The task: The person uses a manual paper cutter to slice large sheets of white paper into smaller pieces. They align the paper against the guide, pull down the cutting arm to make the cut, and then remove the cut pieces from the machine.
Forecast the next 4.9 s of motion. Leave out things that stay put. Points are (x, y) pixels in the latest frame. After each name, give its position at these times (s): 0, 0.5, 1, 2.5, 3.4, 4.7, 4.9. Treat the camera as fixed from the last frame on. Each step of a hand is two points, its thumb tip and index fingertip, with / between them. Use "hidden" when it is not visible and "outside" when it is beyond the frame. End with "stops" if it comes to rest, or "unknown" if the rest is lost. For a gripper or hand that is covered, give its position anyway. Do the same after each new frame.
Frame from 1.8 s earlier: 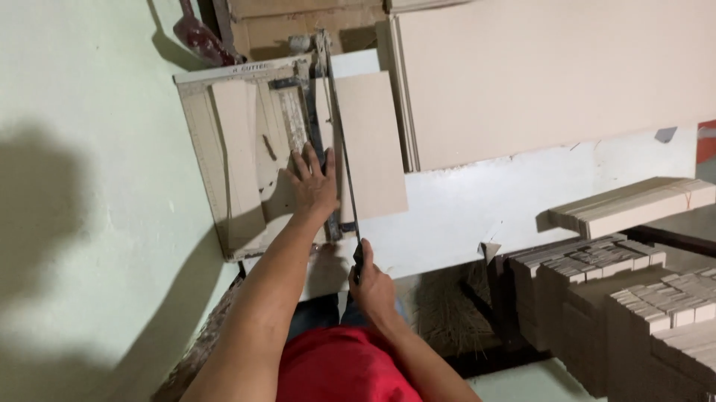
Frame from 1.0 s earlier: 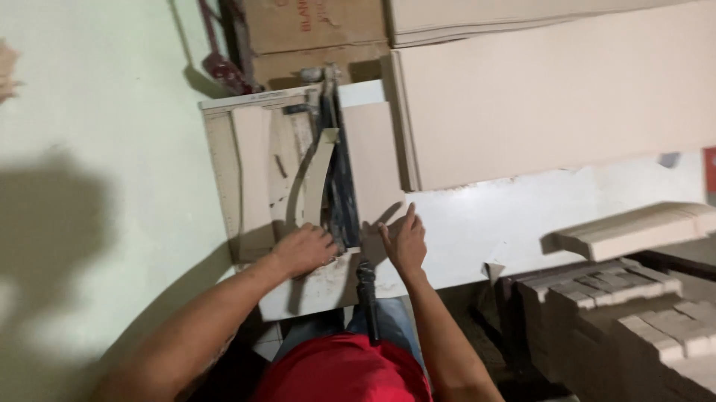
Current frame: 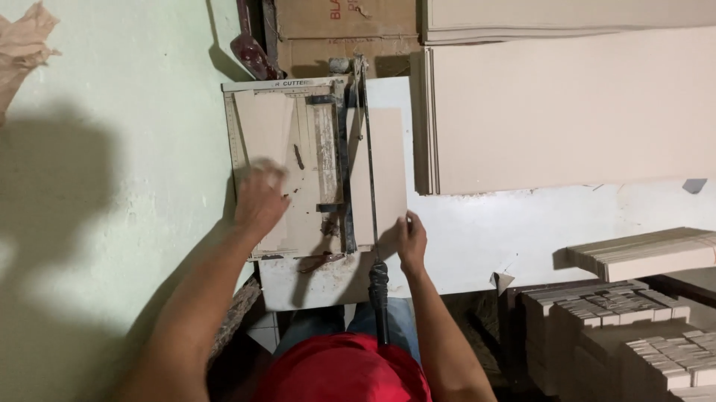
short cream paper sheet: (378, 175) (378, 168) (379, 167) (393, 167) (370, 172) (381, 168) (382, 163)
cream paper strip: hidden hidden hidden (344, 190) (274, 159) stops
cream paper strip: hidden hidden hidden hidden hidden (354, 176) (327, 181)
left hand: (291, 199)/(283, 170) (301, 186)/(289, 153) (357, 211)/(353, 167) (343, 226)/(356, 230) (337, 206)/(343, 183) (354, 204)/(366, 202) (344, 246)/(339, 249)
right hand: (405, 218)/(405, 211) (403, 208)/(407, 203) (402, 213)/(408, 207) (391, 223)/(409, 212) (385, 203)/(388, 201) (384, 271)/(390, 248) (391, 208)/(402, 210)

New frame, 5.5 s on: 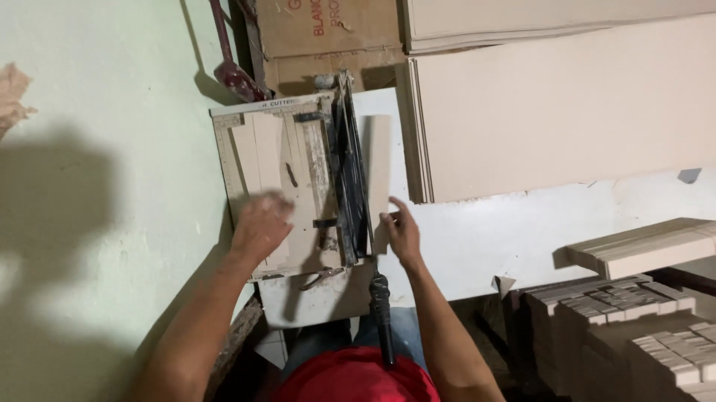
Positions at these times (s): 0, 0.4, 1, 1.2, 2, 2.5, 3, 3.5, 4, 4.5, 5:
short cream paper sheet: (379, 184) (357, 179) (354, 176) (354, 177) (353, 179) (299, 247) (272, 185) (267, 171) (267, 170) (267, 184) (267, 184)
long cream paper sheet: (576, 112) (576, 112) (576, 112) (576, 112) (576, 112) (576, 112) (576, 112) (576, 112) (576, 112) (607, 117) (608, 108)
left hand: (290, 226)/(287, 209) (277, 197)/(253, 168) (348, 226)/(340, 182) (345, 226)/(341, 179) (356, 225)/(368, 210) (332, 272)/(331, 270) (255, 153)/(230, 145) (279, 192)/(242, 181) (287, 226)/(250, 210) (452, 199)/(433, 175) (446, 192)/(440, 196)
right hand: (382, 214)/(390, 199) (373, 208)/(367, 210) (375, 215)/(369, 199) (367, 278)/(384, 245) (373, 318)/(386, 272) (438, 292)/(443, 270) (465, 344)/(470, 332) (449, 387)/(455, 381) (453, 385)/(459, 377) (511, 229)/(509, 222) (530, 193)/(523, 197)

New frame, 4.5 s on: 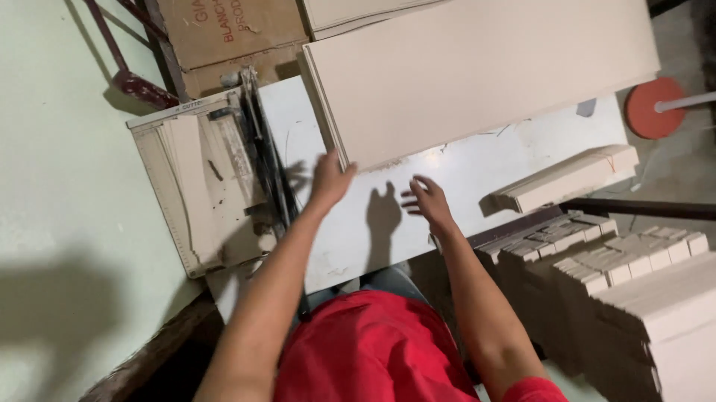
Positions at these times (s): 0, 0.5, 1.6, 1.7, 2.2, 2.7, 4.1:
long cream paper sheet: (487, 73) (489, 66) (488, 99) (480, 103) (437, 129) (408, 118) (376, 114)
left hand: (354, 164)/(336, 147) (360, 165)/(358, 169) (255, 204)/(258, 201) (234, 231)/(237, 229) (239, 258)/(242, 255) (271, 200)/(257, 170) (286, 220)/(281, 231)
right hand: (409, 182)/(414, 179) (416, 145)/(421, 154) (405, 183)/(411, 194) (390, 194)/(397, 203) (328, 216)/(333, 224) (322, 205)/(320, 216) (297, 239)/(302, 231)

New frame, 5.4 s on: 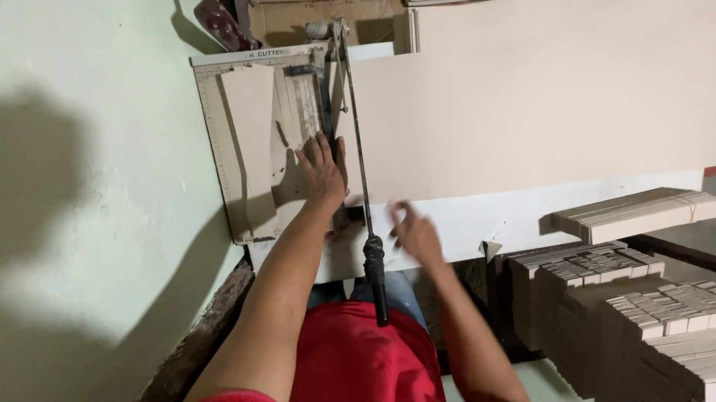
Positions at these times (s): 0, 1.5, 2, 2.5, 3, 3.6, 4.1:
long cream paper sheet: (526, 121) (557, 129) (525, 125) (544, 121) (537, 133) (524, 128) (528, 121)
cream paper strip: hidden (344, 135) (251, 137) stops
left hand: (361, 190)/(340, 138) (355, 190)/(360, 163) (284, 211)/(284, 210) (279, 199)/(283, 193) (331, 192)/(332, 165) (343, 189)/(337, 141) (340, 187)/(347, 141)
right hand: (387, 211)/(391, 209) (363, 257)/(379, 226) (351, 203)/(346, 188) (454, 189)/(453, 196) (424, 200)/(421, 206) (367, 253)/(381, 213) (356, 269)/(377, 230)

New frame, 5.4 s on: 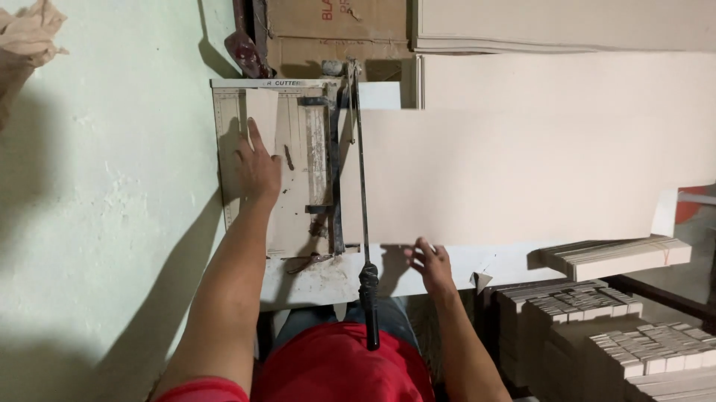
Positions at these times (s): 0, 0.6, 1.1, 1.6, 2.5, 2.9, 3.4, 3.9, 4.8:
long cream paper sheet: (503, 175) (508, 178) (516, 180) (518, 179) (503, 173) (503, 174) (509, 171) (516, 182) (499, 177)
cream paper strip: hidden hidden (350, 166) (288, 183) (257, 160) (257, 160) (257, 160) (257, 160) hidden
cream paper strip: hidden hidden hidden hidden hidden hidden (347, 164) (343, 171) (255, 156)
left hand: (279, 156)/(253, 119) (344, 214)/(342, 168) (345, 214)/(346, 166) (337, 241)/(330, 242) (345, 216)/(345, 178) (342, 219)/(332, 181) (344, 218)/(342, 172) (340, 194)/(353, 198) (297, 208)/(303, 198)
right hand: (420, 237)/(421, 243) (373, 258)/(378, 248) (357, 286)/(371, 252) (355, 269)/(358, 246) (413, 229)/(411, 235) (372, 264)/(381, 246) (354, 283)/(367, 254) (369, 277)/(378, 253) (409, 229)/(406, 234)

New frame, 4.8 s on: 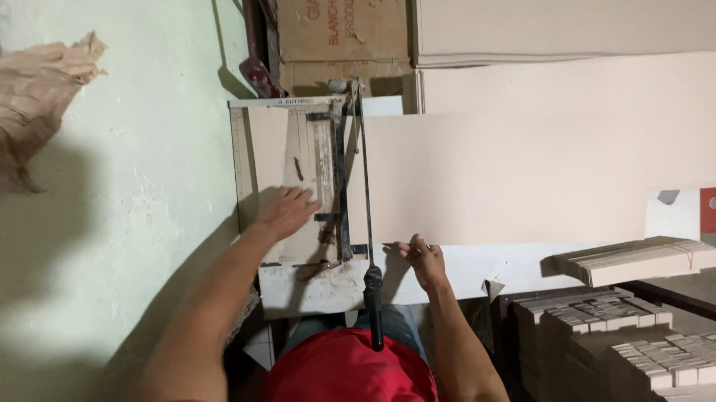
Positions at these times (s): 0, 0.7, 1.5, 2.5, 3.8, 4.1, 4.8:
long cream paper sheet: (498, 179) (496, 179) (513, 185) (488, 179) (503, 182) (504, 190) (479, 178)
cream paper strip: hidden (352, 181) (300, 178) (276, 173) (276, 173) hidden hidden
cream paper strip: hidden hidden hidden hidden (322, 192) (274, 177) (271, 170)
left hand: (308, 216)/(314, 206) (352, 229)/(351, 184) (302, 243)/(299, 245) (353, 226)/(349, 184) (334, 244)/(331, 246) (286, 232)/(286, 215) (359, 208)/(342, 168)
right hand: (417, 235)/(415, 241) (362, 286)/(376, 266) (441, 236)/(448, 246) (393, 252)/(395, 257) (433, 247)/(435, 251) (456, 239)/(455, 248) (425, 237)/(417, 241)

